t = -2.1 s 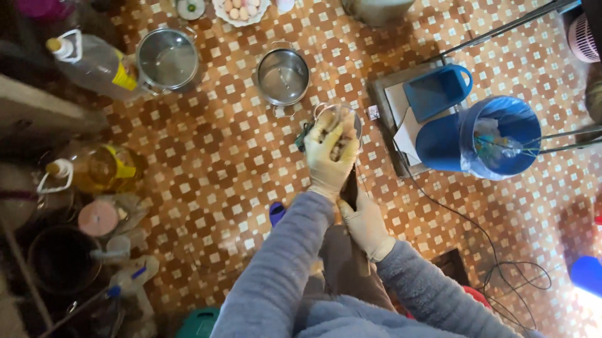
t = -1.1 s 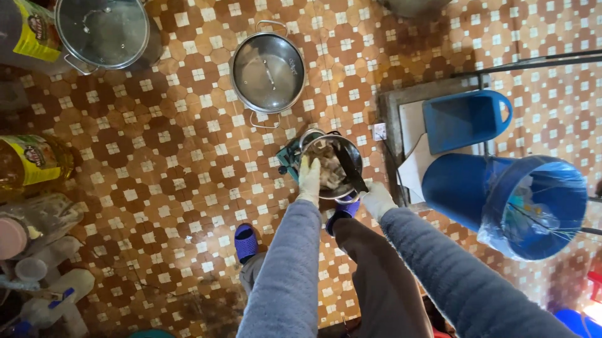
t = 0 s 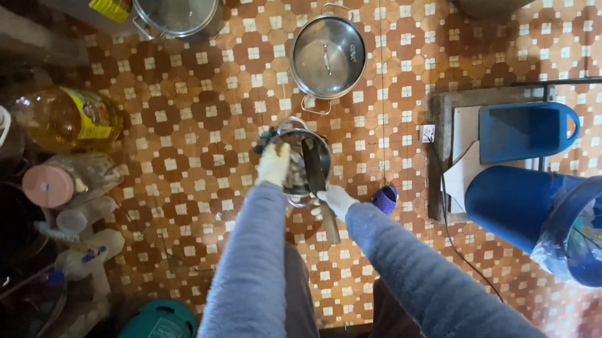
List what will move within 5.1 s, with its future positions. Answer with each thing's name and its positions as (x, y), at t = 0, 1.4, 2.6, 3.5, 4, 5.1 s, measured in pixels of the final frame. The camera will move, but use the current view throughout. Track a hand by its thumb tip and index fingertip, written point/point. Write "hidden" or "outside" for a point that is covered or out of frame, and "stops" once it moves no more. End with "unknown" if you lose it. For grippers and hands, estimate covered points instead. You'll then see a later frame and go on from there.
large knife with wooden handle: (316, 178) (438, 157) (340, 189) (221, 210) (245, 299) (191, 265)
small handful of meat scraps: hidden hidden (132, 224) (199, 259) hidden outside
left hand: (289, 144)/(276, 144) (309, 135)/(303, 131) (148, 222)/(109, 228) (178, 246)/(169, 241) (174, 312)/(160, 317) outside
right hand: (313, 193)/(313, 188) (441, 169)/(445, 174) (362, 199)/(361, 206) (250, 211)/(245, 205) (259, 302)/(255, 293) (215, 101)/(218, 93)

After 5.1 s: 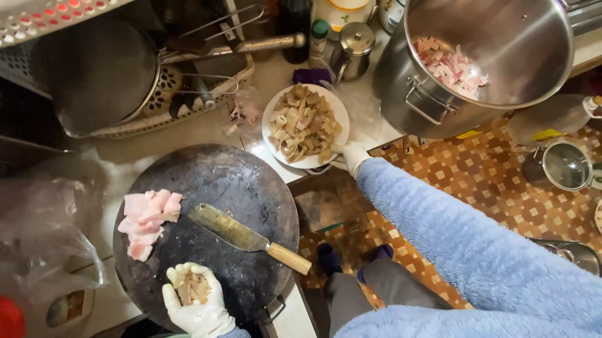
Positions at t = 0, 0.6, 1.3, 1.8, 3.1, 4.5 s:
white round plate: (306, 126) (305, 138) (373, 240) (420, 259) (403, 204) (413, 207)
pile of sliced brown meat: (304, 124) (304, 135) (374, 239) (418, 257) (401, 200) (400, 197)
small handful of meat scraps: (193, 287) (213, 269) (279, 222) (387, 175) hidden hidden
left hand: (165, 287)/(168, 273) (190, 258)/(196, 242) (267, 199)/(269, 198) (378, 150)/(394, 164) (408, 163)/(419, 162) (419, 168)/(431, 164)
right hand: (330, 146)/(332, 143) (332, 153)/(334, 141) (405, 261)/(404, 249) (430, 295)/(437, 281) (412, 232)/(415, 228) (421, 235)/(428, 232)

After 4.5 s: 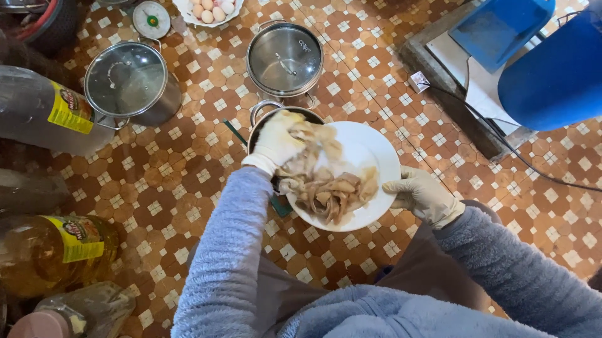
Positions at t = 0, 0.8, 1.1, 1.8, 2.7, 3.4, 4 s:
white round plate: (343, 176) (347, 173) (353, 169) (409, 209) (350, 242) (336, 252) (271, 287)
pile of sliced brown meat: (326, 180) (295, 161) (287, 150) (292, 163) (245, 165) (235, 170) (187, 194)
left hand: (306, 142)/(309, 128) (384, 217)/(399, 185) (345, 183)/(343, 173) (303, 134)/(300, 135) (235, 139)/(233, 119) (234, 155)/(227, 129) (216, 280)/(218, 275)
right hand: (378, 187)/(377, 175) (381, 189)/(382, 178) (382, 187)/(385, 175) (455, 227)/(445, 200) (388, 255)/(387, 243) (373, 263)/(373, 254) (338, 286)/(322, 277)

